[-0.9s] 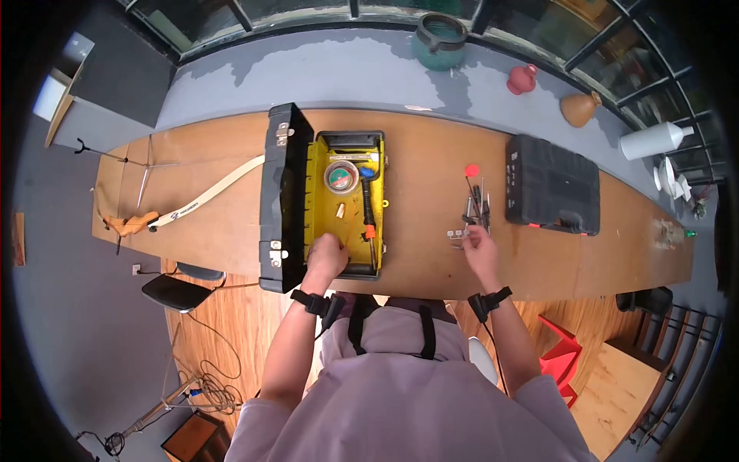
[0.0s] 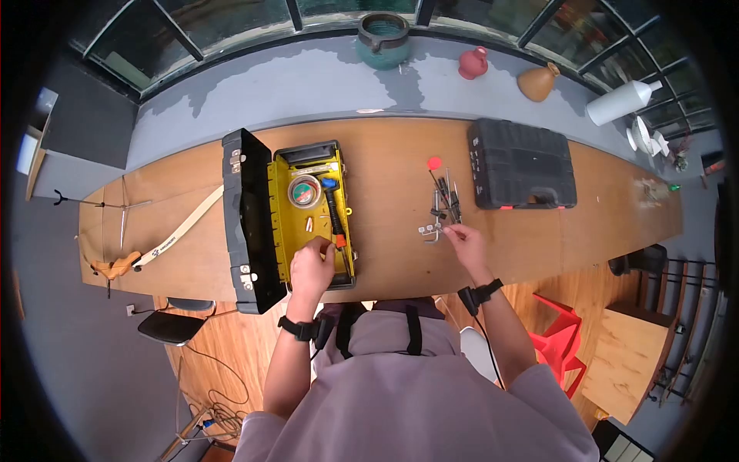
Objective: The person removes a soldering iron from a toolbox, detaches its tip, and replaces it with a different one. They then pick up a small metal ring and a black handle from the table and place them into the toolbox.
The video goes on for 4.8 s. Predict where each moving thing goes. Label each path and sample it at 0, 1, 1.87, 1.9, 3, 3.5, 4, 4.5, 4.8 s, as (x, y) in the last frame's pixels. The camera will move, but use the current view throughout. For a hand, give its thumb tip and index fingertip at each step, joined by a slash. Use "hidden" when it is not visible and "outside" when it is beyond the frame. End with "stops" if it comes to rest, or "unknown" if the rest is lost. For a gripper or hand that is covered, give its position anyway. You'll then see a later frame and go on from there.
metal ring with pin: (446, 229) (369, 254) (314, 225) stops
small black-handled tool: (438, 213) (438, 213) (440, 214) (439, 213) (432, 199) (393, 222) (324, 244) hidden hidden
small white and metal latch piece: (427, 229) (427, 229) (427, 229) (427, 229) (427, 229) (427, 227) (427, 226) (427, 225) (418, 244)
left hand: (332, 247)/(328, 248) (361, 256)/(370, 257) (309, 255)/(302, 250) (311, 259)/(305, 253) (314, 239)/(306, 232) (378, 242)/(375, 239) (333, 246)/(330, 249) (335, 240)/(326, 237) (406, 251)/(404, 233)
right hand: (447, 229)/(447, 230) (386, 257)/(382, 245) (445, 220)/(446, 211) (444, 220)/(445, 211) (435, 206)/(439, 207) (402, 230)/(405, 229) (421, 243)/(421, 234) (437, 230)/(437, 224) (430, 246)/(421, 250)

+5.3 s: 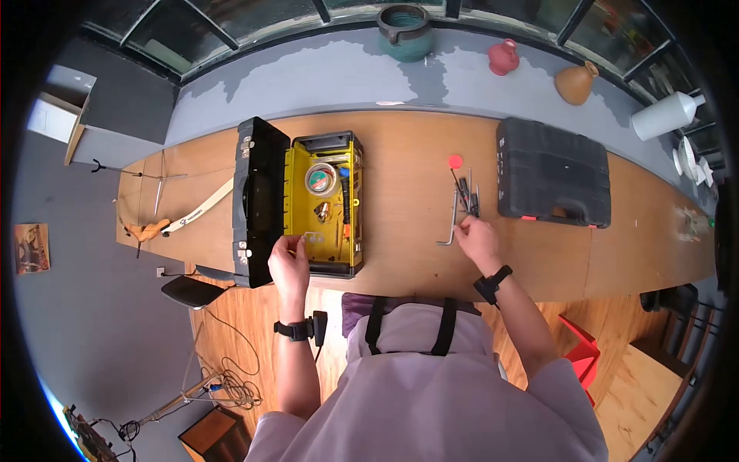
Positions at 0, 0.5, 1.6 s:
large silver hex key: (453, 221) (445, 219) (328, 225)
left hand: (301, 240)/(296, 239) (331, 241)/(329, 236) (334, 226)/(330, 228)
right hand: (456, 228)/(464, 230) (448, 225)/(457, 228) (469, 225)/(475, 219)

